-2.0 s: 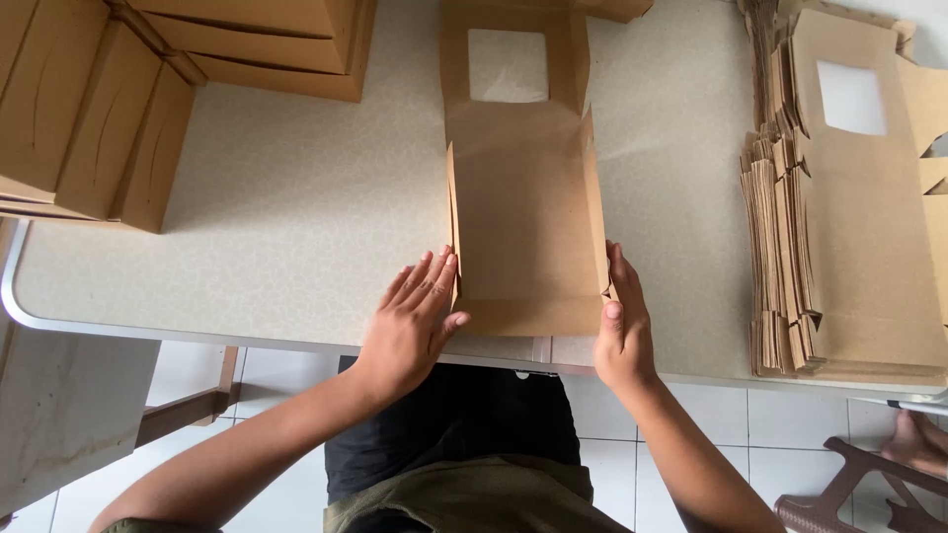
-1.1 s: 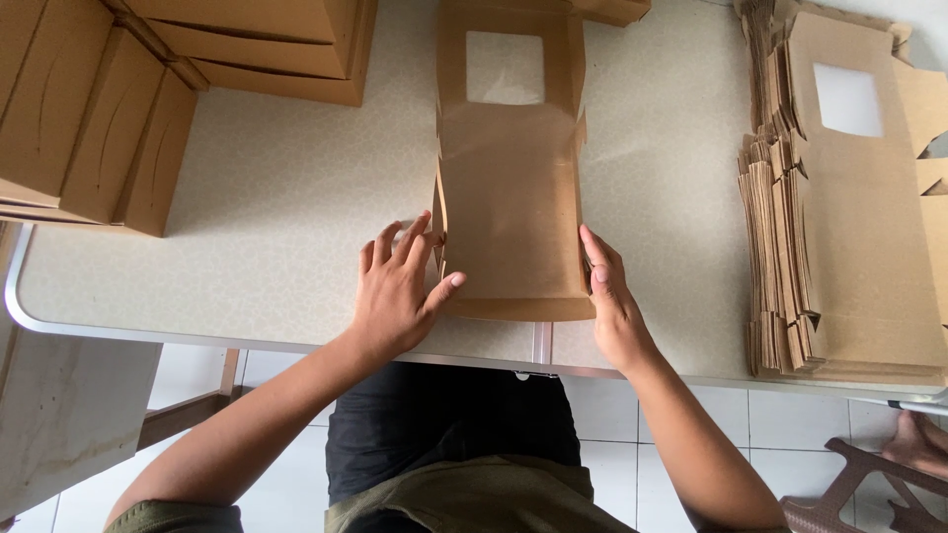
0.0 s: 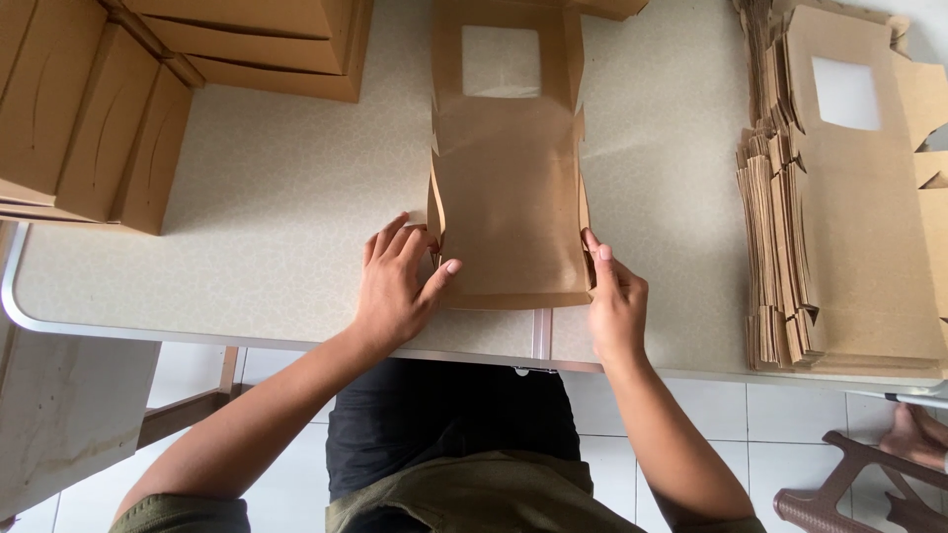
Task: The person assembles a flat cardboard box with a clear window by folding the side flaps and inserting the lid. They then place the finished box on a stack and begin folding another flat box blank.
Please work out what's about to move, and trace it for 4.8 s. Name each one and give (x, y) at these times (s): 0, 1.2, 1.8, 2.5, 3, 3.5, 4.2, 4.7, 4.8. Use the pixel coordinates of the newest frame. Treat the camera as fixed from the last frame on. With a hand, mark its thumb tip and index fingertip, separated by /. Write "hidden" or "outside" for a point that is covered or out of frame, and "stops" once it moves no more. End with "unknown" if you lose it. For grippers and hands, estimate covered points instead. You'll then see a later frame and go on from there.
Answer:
left hand: (462, 266)/(435, 254) (456, 258)/(440, 233) (442, 236)/(423, 249) (442, 227)/(425, 239) (431, 226)/(418, 210) (437, 212)/(414, 181) (489, 201)/(437, 130) (492, 201)/(447, 124) (499, 210)/(467, 128)
right hand: (606, 250)/(592, 230) (591, 267)/(589, 246) (593, 242)/(604, 260) (578, 240)/(585, 240) (578, 235)/(595, 248) (570, 228)/(588, 229) (543, 253)/(595, 167) (601, 167)/(622, 119) (615, 143)/(616, 101)

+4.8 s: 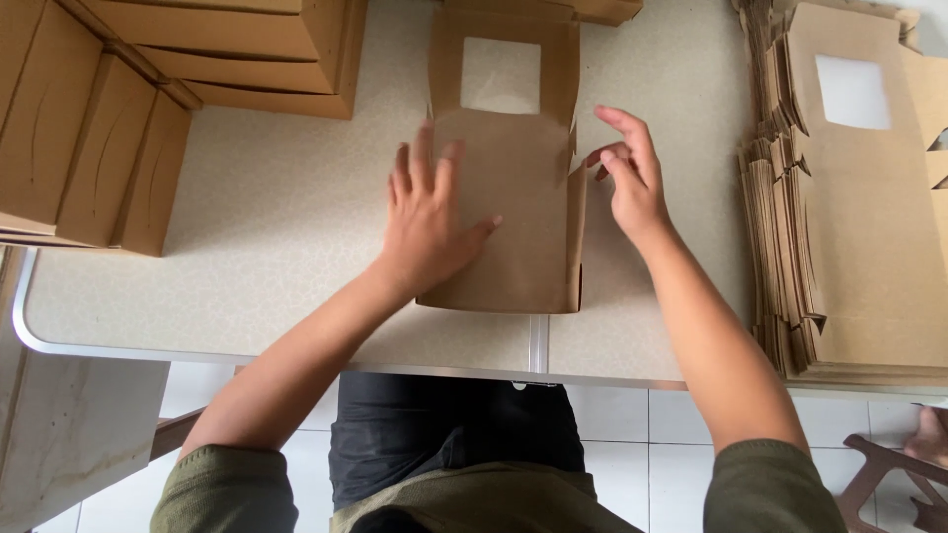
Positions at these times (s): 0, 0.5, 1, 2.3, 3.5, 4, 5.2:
brown cardboard box with clear window: (499, 176) (500, 175) (498, 177) (485, 181) (491, 179) (535, 182) (543, 196)
left hand: (494, 224)/(459, 143) (572, 326)/(574, 253) (569, 328)/(575, 242) (404, 155)/(400, 149) (408, 151)/(415, 156) (443, 167)/(467, 140) (469, 195)/(476, 197)
right hand: (611, 152)/(610, 111) (601, 150)/(585, 145) (579, 157)/(569, 172) (562, 184)/(540, 195) (576, 182)/(561, 206) (620, 145)/(611, 176) (615, 147)/(606, 178)

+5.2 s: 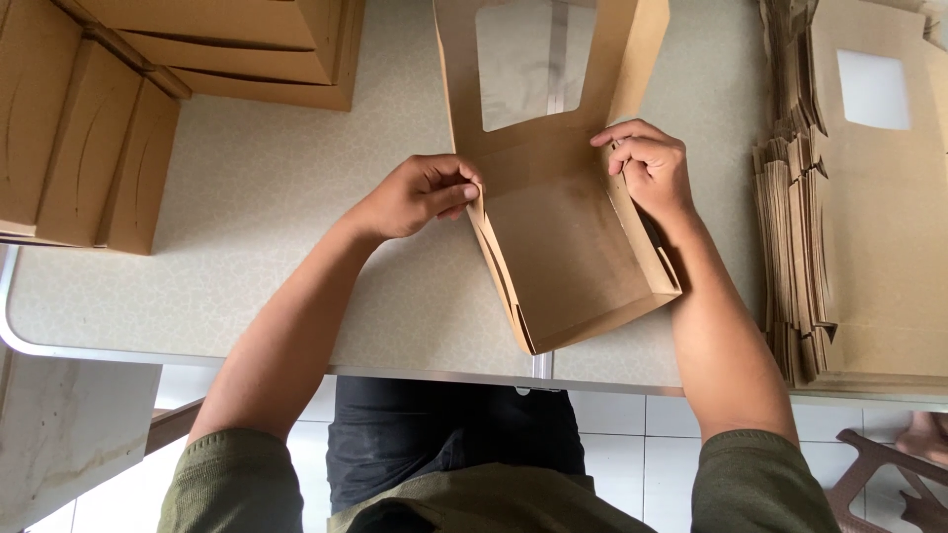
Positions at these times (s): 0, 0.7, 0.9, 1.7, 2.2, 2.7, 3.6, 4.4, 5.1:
brown cardboard box with clear window: (551, 195) (547, 185) (552, 186) (556, 192) (574, 197) (549, 191) (455, 185) (473, 167) (497, 151)
left hand: (474, 194)/(481, 197) (460, 200)/(471, 164) (464, 196)/(488, 153) (472, 215)/(495, 169) (481, 238)/(497, 219) (478, 198)/(478, 191) (386, 125)/(419, 124) (404, 125)/(423, 113) (424, 135)/(409, 105)
right hand: (627, 144)/(616, 177) (627, 146)/(620, 177) (626, 144)/(618, 176) (624, 147)/(614, 177) (624, 148)/(610, 179) (623, 161)/(597, 174) (533, 223)/(507, 228) (558, 192)/(534, 181) (621, 144)/(626, 136)

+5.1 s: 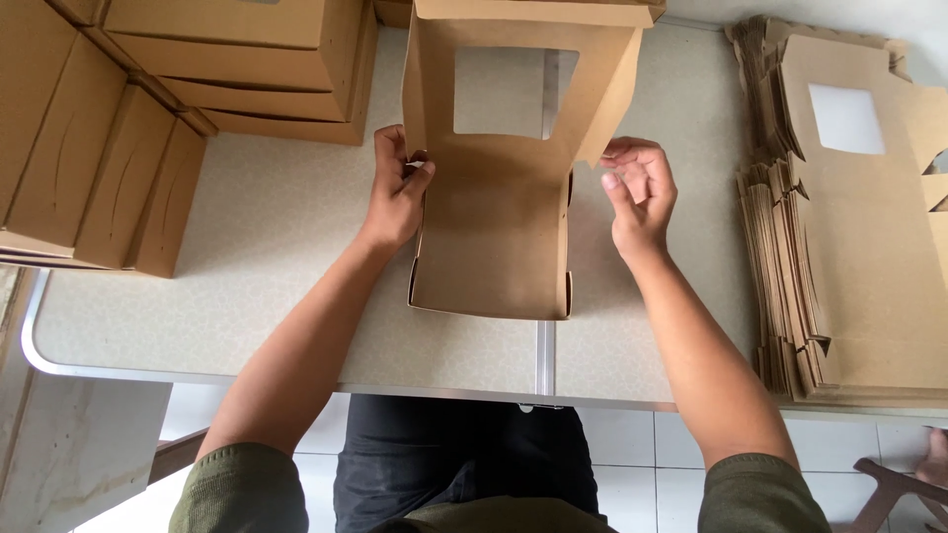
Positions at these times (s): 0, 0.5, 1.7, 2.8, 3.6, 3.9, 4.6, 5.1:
brown cardboard box with clear window: (496, 178) (502, 177) (506, 186) (559, 190) (552, 187) (544, 182) stops
left hand: (428, 165)/(415, 138) (415, 158)/(415, 95) (424, 159)/(426, 108) (481, 199)/(477, 149) (461, 199)/(469, 145) (453, 197)/(460, 146) (459, 206)/(462, 145) (471, 244)/(474, 153)
right hand: (609, 168)/(613, 161) (600, 169)/(621, 159) (576, 186)/(601, 147) (610, 155)/(638, 152) (606, 159)/(626, 156) (598, 169)/(619, 155) (597, 169)/(613, 159) (591, 176)/(608, 161)

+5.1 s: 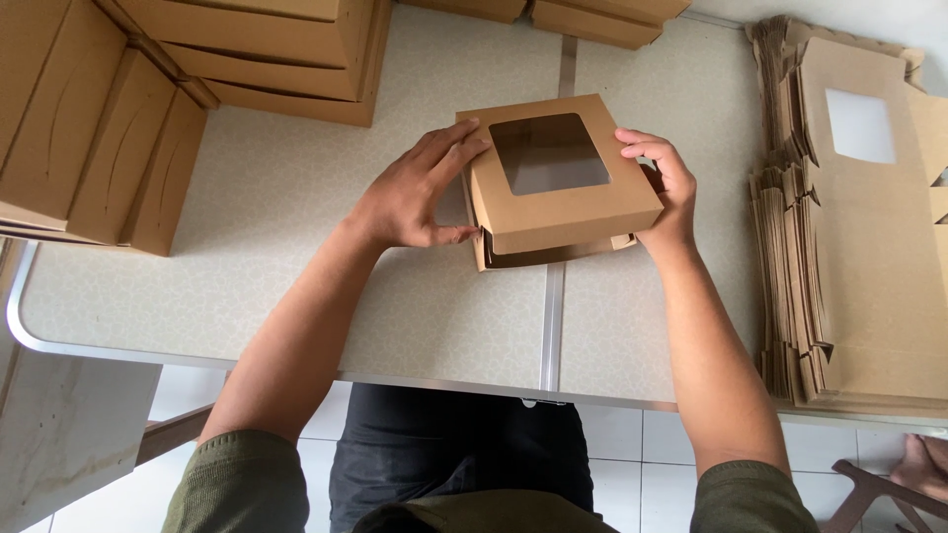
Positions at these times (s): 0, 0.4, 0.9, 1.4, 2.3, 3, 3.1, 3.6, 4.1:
brown cardboard box with clear window: (554, 175) (554, 173) (536, 165) (543, 161) (528, 146) (527, 147) (526, 147) (513, 127) (500, 125)
left hand: (483, 236)/(491, 142) (482, 244)/(491, 148) (461, 220)/(478, 132) (465, 213)/(475, 127) (449, 189)/(463, 114) (470, 237)/(467, 117) (472, 235)/(475, 128) (427, 175)/(460, 127) (416, 139)/(434, 101)
right hand: (608, 172)/(628, 158) (609, 172)/(630, 157) (608, 177)/(625, 154) (620, 176)/(627, 153) (608, 207)/(600, 163) (585, 228)/(588, 165) (578, 231)/(580, 169) (532, 219)/(528, 180) (536, 212)/(568, 145)

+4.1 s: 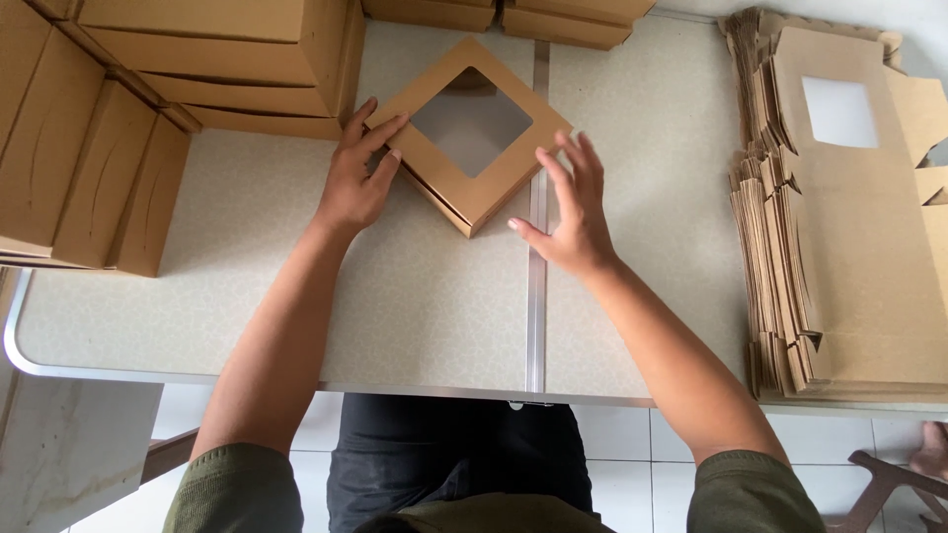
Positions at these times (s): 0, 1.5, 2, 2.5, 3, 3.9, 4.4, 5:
brown cardboard box with clear window: (471, 133) (482, 167) (471, 167) (477, 154) (488, 155) (480, 163) (407, 13) outside
left hand: (390, 151)/(405, 114) (455, 227)/(445, 126) (407, 150)/(393, 114) (428, 157)/(406, 104) (407, 160)/(403, 108) (396, 141)/(386, 80) (396, 139)/(416, 129) (393, 136)/(398, 170)
right hand: (514, 216)/(537, 149) (511, 246)/(503, 203) (512, 242)/(493, 214) (512, 236)/(552, 147) (517, 233)/(600, 147) (545, 212)/(581, 130) (502, 86)/(529, 6) (212, 36)/outside

